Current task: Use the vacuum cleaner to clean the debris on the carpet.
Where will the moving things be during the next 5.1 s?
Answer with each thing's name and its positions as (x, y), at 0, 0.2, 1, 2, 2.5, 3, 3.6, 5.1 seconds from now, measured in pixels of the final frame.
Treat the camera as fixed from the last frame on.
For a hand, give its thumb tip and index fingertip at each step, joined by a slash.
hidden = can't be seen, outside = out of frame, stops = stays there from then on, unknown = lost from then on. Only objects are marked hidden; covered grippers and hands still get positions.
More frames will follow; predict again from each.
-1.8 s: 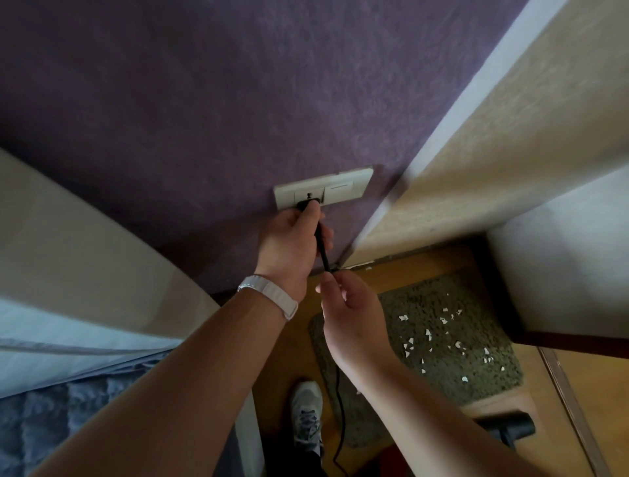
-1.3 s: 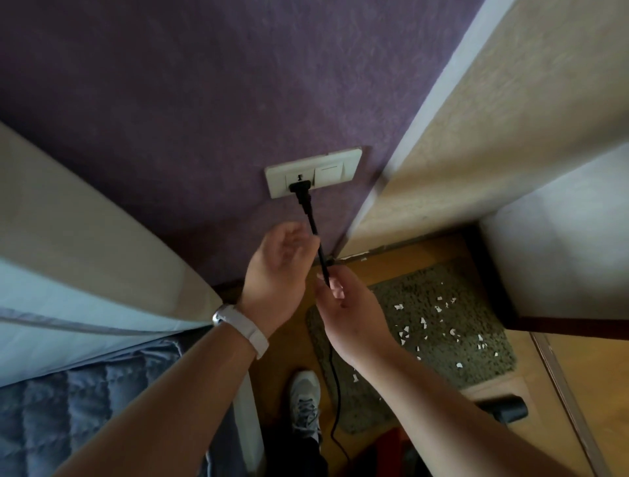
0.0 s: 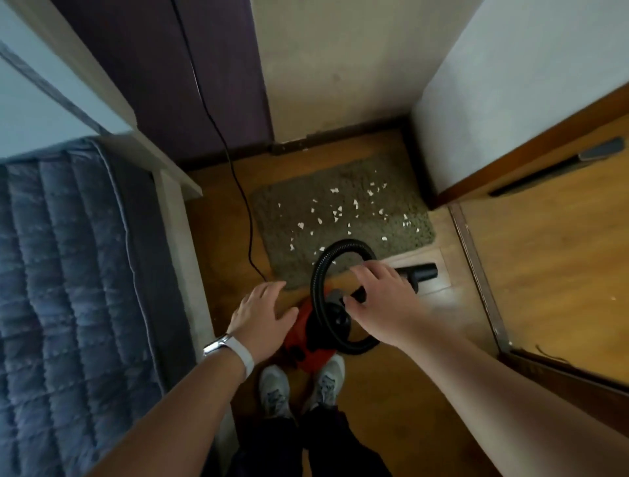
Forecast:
red canister vacuum cleaner: (316, 329) (316, 329) (316, 329) (316, 329) (316, 329) (316, 329) (327, 324) (297, 368)
black vacuum hose with floor nozzle: (411, 275) (411, 275) (411, 275) (409, 274) (410, 278) (425, 252) (459, 227) (331, 223)
left hand: (295, 304)/(285, 277) (296, 336)/(287, 312) (392, 358)/(377, 339) (403, 329)/(394, 332) (418, 342)/(406, 339) (418, 341)/(410, 335) (359, 335)/(351, 330) (297, 373)/(297, 376)
right hand: (343, 291)/(350, 262) (339, 322)/(343, 295) (429, 360)/(421, 335) (414, 323)/(415, 312) (410, 320)/(415, 317) (420, 312)/(424, 309) (443, 301)/(448, 295) (364, 313)/(366, 309)

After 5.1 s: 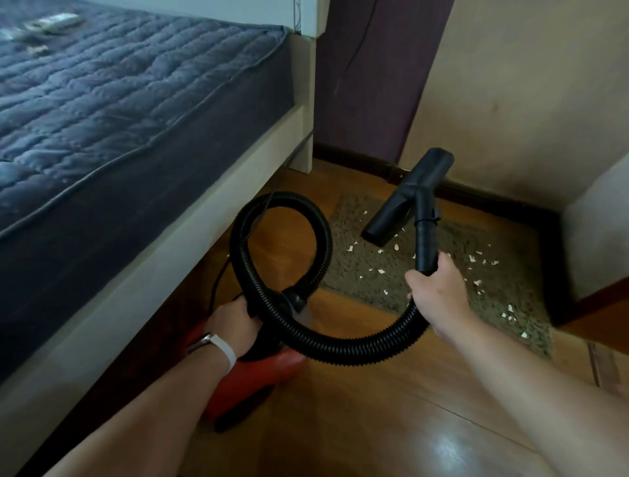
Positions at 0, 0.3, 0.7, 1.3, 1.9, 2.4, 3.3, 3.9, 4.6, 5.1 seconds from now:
red canister vacuum cleaner: (255, 354) (277, 337) (279, 319) (257, 296) (252, 285) stops
black vacuum hose with floor nozzle: (421, 197) (449, 214) (434, 200) (424, 198) (382, 176) (295, 193) (270, 211) (319, 193) (470, 207) (477, 194)
left hand: (260, 311)/(255, 317) (301, 295)/(284, 313) (293, 283)/(281, 296) (265, 256)/(253, 262) (214, 312)/(193, 286) (219, 296)/(199, 280) (229, 286)/(204, 271) (229, 288)/(216, 256) (404, 337)/(386, 321) (446, 324)/(431, 313)
right hand: (408, 272)/(415, 264) (429, 281)/(436, 276) (421, 269)/(426, 265) (408, 264)/(414, 255) (369, 246)/(377, 237) (306, 259)/(305, 247) (285, 266)/(286, 266) (333, 251)/(335, 253) (450, 260)/(452, 262) (473, 242)/(478, 241)

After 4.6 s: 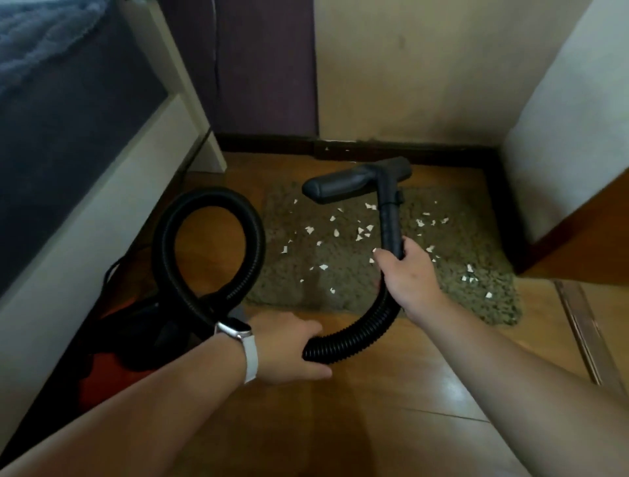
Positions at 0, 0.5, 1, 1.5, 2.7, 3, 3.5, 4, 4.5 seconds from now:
black vacuum hose with floor nozzle: (381, 178) (390, 157) (312, 168) (301, 186) (297, 205) (294, 203) (291, 219) (285, 224) (317, 217)
left hand: (333, 373)/(314, 351) (384, 338)/(367, 325) (302, 294)/(304, 282) (258, 291)/(259, 284) (288, 282)/(281, 275) (288, 281)/(282, 273) (284, 288)/(275, 287) (284, 305)/(275, 295) (288, 291)/(288, 286)
right hand: (376, 249)/(380, 251) (400, 218)/(406, 216) (339, 221)/(345, 214) (350, 223)/(349, 210) (346, 232)/(348, 225) (344, 231)/(347, 226) (337, 244)/(343, 238) (328, 244)/(337, 239) (358, 252)/(368, 250)

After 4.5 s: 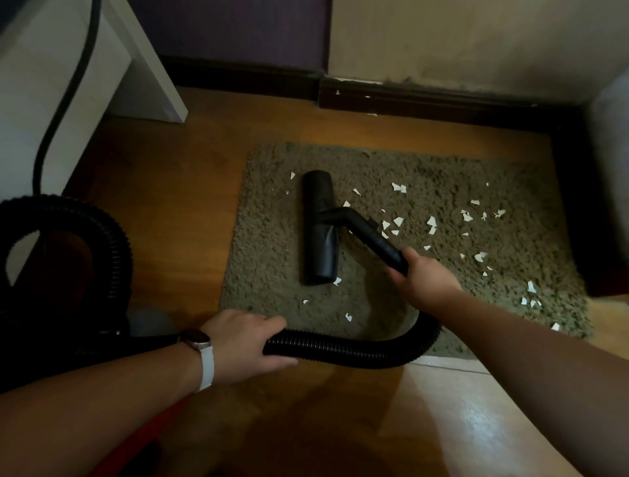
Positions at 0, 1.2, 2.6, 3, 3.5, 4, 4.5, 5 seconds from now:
black vacuum hose with floor nozzle: (330, 217) (276, 170) (287, 184) (298, 184) (357, 186) (414, 193) (426, 181) (398, 136)
left hand: (293, 362)/(289, 330) (261, 322)/(259, 297) (271, 331)/(263, 303) (269, 325)/(266, 301) (307, 326)/(298, 295) (350, 311)/(329, 288) (368, 320)/(347, 287) (347, 291)/(322, 273)
right hand: (388, 267)/(400, 263) (330, 212)/(343, 208) (344, 222)/(357, 215) (350, 224)/(363, 221) (402, 237)/(414, 236) (447, 252)/(459, 253) (459, 243)/(470, 249) (428, 191)/(434, 195)

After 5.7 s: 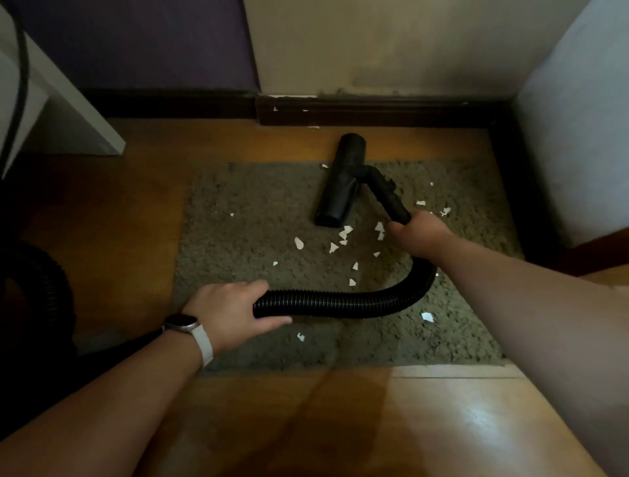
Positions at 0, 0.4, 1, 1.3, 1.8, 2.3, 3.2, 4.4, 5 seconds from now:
black vacuum hose with floor nozzle: (354, 174) (341, 168) (334, 157) (341, 160) (331, 161) (315, 167) (319, 195) (325, 237) (278, 253)
left hand: (291, 316)/(267, 298) (296, 328)/(274, 304) (287, 319)/(263, 304) (292, 315)/(270, 302) (289, 308)/(266, 296) (286, 313)/(267, 297) (302, 336)/(288, 307) (323, 363)/(308, 334) (305, 378)/(291, 348)
right hand: (391, 224)/(400, 227) (385, 218)/(396, 220) (366, 197)/(380, 205) (375, 205)/(387, 213) (369, 206)/(380, 209) (358, 211)/(372, 215) (376, 242)/(388, 247) (390, 264)/(401, 261) (345, 273)/(357, 266)

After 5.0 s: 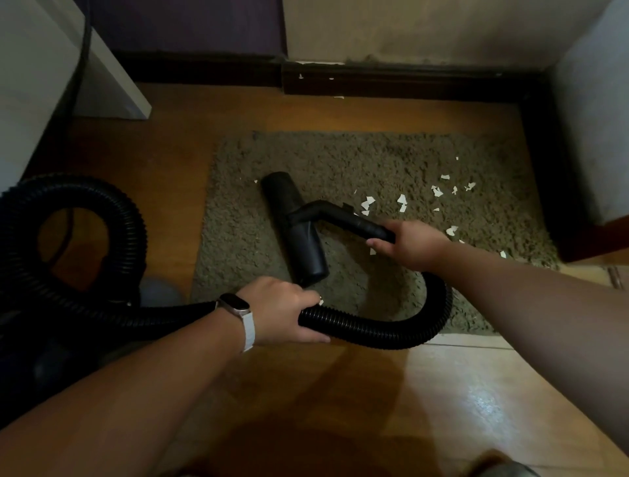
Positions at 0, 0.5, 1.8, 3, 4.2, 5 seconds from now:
black vacuum hose with floor nozzle: (304, 216) (402, 203) (467, 193) (481, 169) (486, 171) (406, 238)
left hand: (328, 332)/(313, 306) (347, 288)/(327, 270) (385, 303)/(358, 281) (398, 277)/(375, 257) (390, 277)/(370, 257) (404, 342)/(383, 312)
right hand: (367, 240)/(378, 234) (451, 255)/(462, 263) (500, 246)/(514, 258) (510, 223)/(519, 229) (503, 230)/(515, 243) (474, 290)/(482, 292)

